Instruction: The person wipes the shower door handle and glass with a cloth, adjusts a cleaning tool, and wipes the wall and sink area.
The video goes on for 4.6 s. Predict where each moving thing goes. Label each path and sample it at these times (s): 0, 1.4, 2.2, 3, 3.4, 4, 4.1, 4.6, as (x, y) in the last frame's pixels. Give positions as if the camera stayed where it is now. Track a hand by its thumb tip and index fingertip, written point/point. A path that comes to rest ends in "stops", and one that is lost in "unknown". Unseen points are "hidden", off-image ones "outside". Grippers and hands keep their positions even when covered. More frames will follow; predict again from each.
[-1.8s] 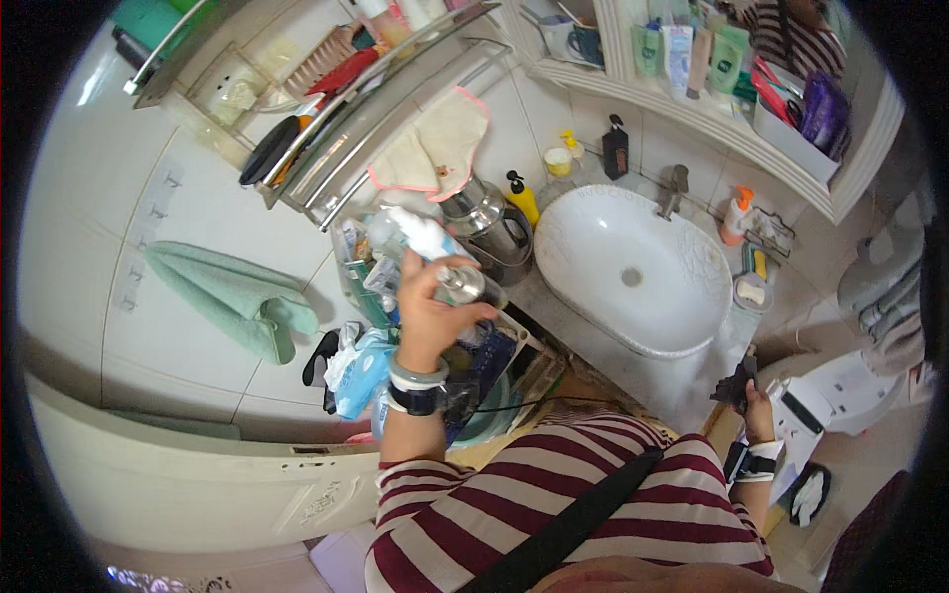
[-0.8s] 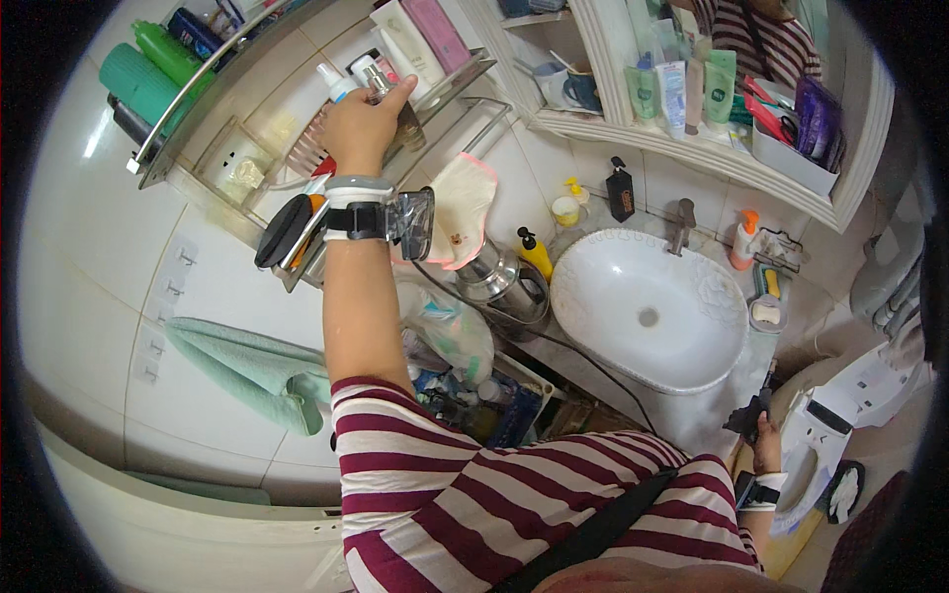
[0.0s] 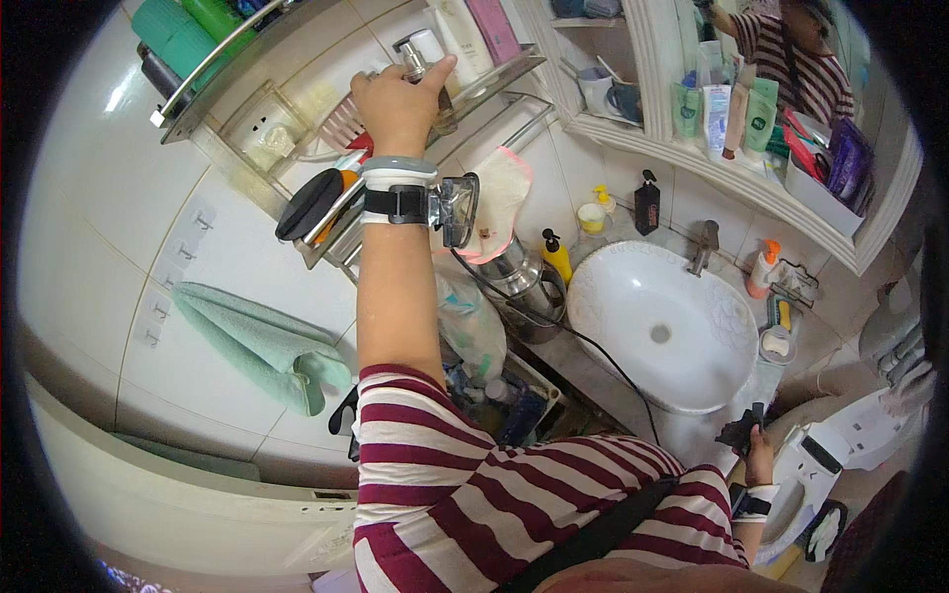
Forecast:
dark gray cleaning cloth: (740, 430) (731, 410) (710, 309) (706, 313) (664, 347) (639, 358) (636, 340) (645, 320)
white and blue bottle: (371, 76) (410, 91) stops
brown glass bottle with silver cap: (424, 77) (325, 149) stops
left hand: (451, 65)/(402, 71) (351, 178)/(297, 156) (301, 521)/(238, 496) (370, 270)/(364, 244) (430, 232)/(399, 223) (441, 226)/(403, 218) stops
right hand: (757, 421)/(745, 420) (745, 400)/(732, 404) (720, 301)/(722, 292) (699, 306)/(712, 310) (655, 357)/(667, 342) (632, 343)/(634, 349) (635, 328)/(632, 333) (642, 302)/(641, 309)

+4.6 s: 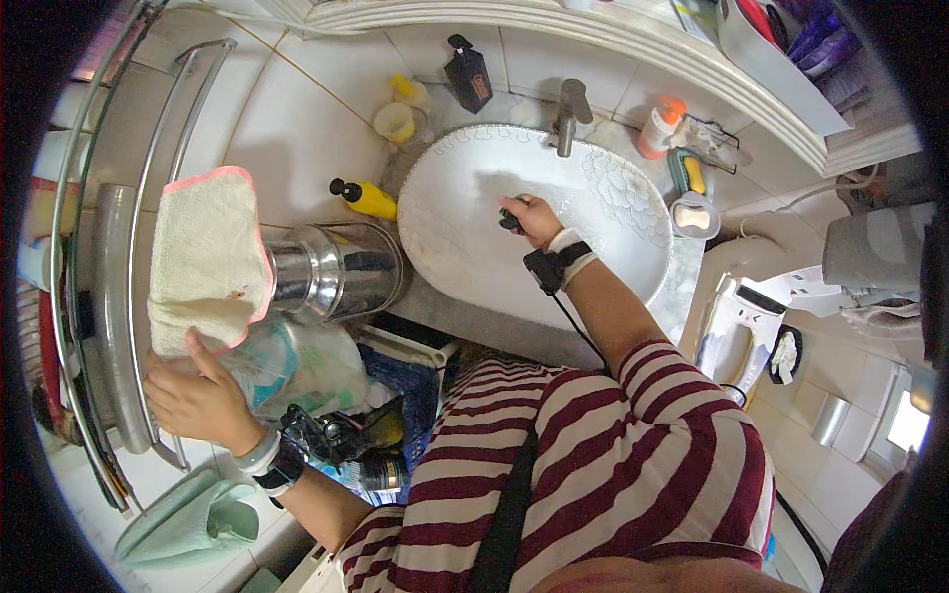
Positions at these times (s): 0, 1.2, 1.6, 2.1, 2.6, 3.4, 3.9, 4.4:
dark gray cleaning cloth: (512, 218) (532, 243) (518, 241) (525, 236) (556, 173) (545, 186) (570, 197) (540, 214)
right hand: (501, 199)/(503, 204) (554, 233)/(558, 222) (532, 257)/(530, 233) (528, 244)/(527, 233) (573, 201)/(565, 177) (571, 208)/(556, 188) (581, 221)/(570, 198) (538, 239)/(543, 225)

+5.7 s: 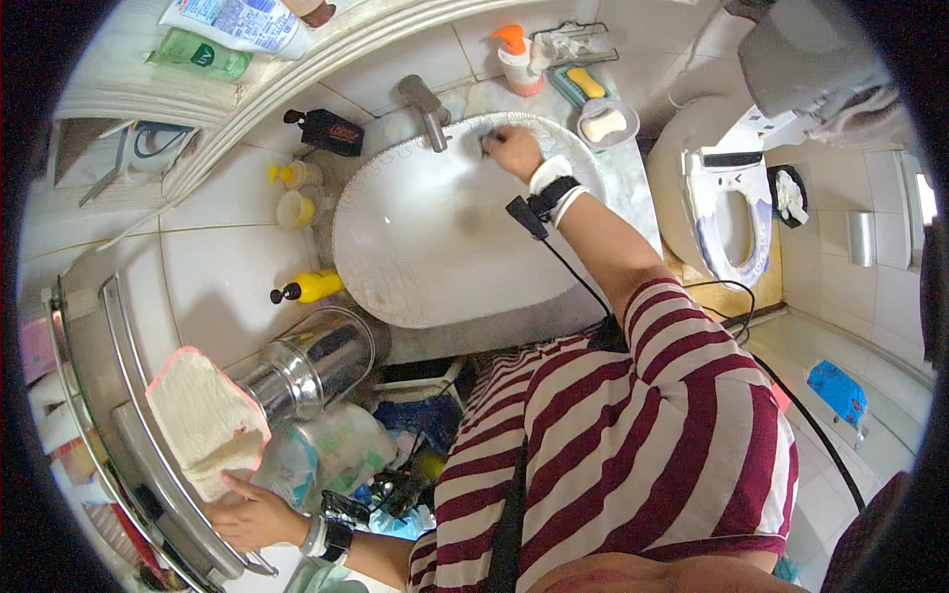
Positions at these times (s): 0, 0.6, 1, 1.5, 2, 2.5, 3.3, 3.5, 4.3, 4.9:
dark gray cleaning cloth: (488, 142) (493, 121) (497, 109) (460, 104) (486, 103) (479, 93) (381, 128) (376, 122) (414, 165) (444, 199)
left hand: (218, 486)/(199, 513) (228, 493)/(208, 531) (227, 496)/(204, 536) (227, 492)/(206, 533) (234, 504)/(211, 541) (230, 507)/(216, 540) (235, 509)/(217, 538) (236, 500)/(215, 534) (241, 497)/(219, 534) (234, 486)/(212, 524)
right hand: (469, 145)/(480, 147) (465, 117)/(474, 113) (456, 124)/(466, 113) (442, 124)/(453, 119) (464, 113)/(482, 119) (455, 126)/(458, 120) (390, 147)/(381, 122) (372, 146)/(382, 128) (370, 152)/(403, 149) (445, 207)/(436, 195)

